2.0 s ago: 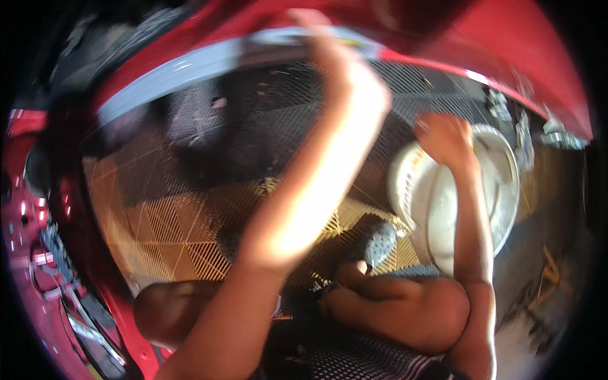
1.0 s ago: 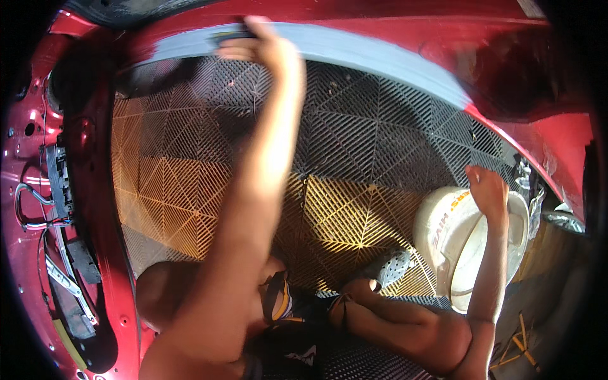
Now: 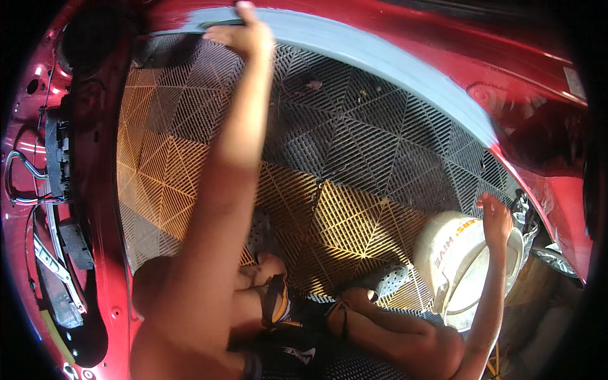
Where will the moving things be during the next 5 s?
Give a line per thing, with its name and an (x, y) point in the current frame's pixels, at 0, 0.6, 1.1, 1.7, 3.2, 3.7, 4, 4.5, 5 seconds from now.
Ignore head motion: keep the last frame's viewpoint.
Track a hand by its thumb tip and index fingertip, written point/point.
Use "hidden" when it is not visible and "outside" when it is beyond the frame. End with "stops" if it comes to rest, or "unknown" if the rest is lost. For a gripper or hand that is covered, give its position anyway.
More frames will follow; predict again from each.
black sanding block: (223, 24) (291, 29) (271, 29) (157, 32) (404, 115) (427, 118) (319, 35) (420, 90) (428, 94)
left hand: (261, 2)/(220, 26) (314, 14)/(268, 33) (265, 7)/(243, 32) (177, 10)/(160, 32) (383, 104)/(397, 102) (425, 122)/(412, 100) (328, 65)/(332, 38) (393, 90)/(431, 108) (402, 96)/(440, 110)
right hand: (487, 197)/(484, 204) (490, 198)/(487, 206) (496, 200)/(492, 209) (500, 204)/(493, 215) (456, 176)/(447, 160) (492, 206)/(487, 198) (491, 204)/(486, 195) (489, 212)/(483, 206) (486, 210)/(483, 206)

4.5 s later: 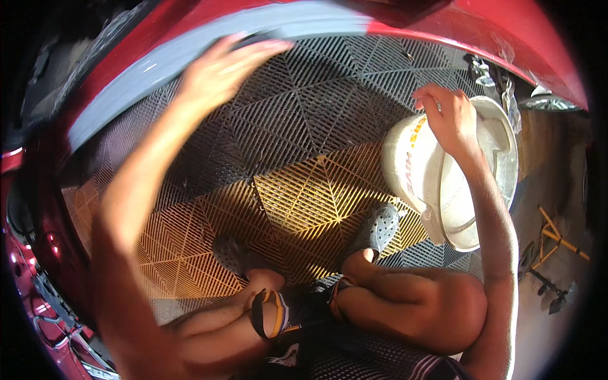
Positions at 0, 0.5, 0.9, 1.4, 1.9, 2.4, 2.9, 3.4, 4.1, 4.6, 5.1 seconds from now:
black sanding block: (257, 40) (263, 38) (297, 18) (301, 33) (339, 31) (296, 31) (317, 31) (319, 34) (339, 105) (330, 141) (159, 72)
left hand: (235, 62)/(278, 46) (242, 61)/(288, 40) (300, 55)/(324, 32) (283, 55)/(325, 38) (303, 50)/(344, 36) (275, 57)/(314, 37) (304, 57)/(335, 38) (306, 51)/(340, 36) (337, 121)/(338, 98) (318, 133)/(332, 123) (142, 85)/(150, 70)
right hand: (426, 97)/(416, 95) (423, 97)/(418, 94) (419, 93)/(416, 96) (416, 90)/(412, 95) (416, 89)/(414, 95) (412, 92)/(410, 96) (411, 94)/(415, 98) (412, 91)/(416, 97) (469, 118)/(465, 112) (458, 130)/(461, 143) (245, 25)/(237, 18)

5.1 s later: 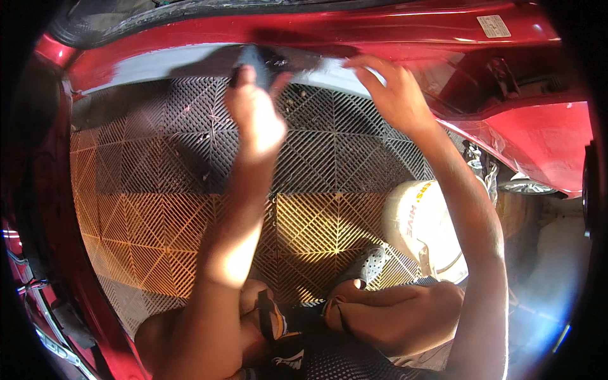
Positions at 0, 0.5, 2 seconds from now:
black sanding block: (259, 66) (312, 82) (222, 54)
left hand: (241, 67)/(249, 57) (330, 107)/(327, 83) (233, 66)/(216, 49)
right hand: (359, 76)/(349, 65) (386, 142)/(373, 106) (393, 135)/(402, 96)

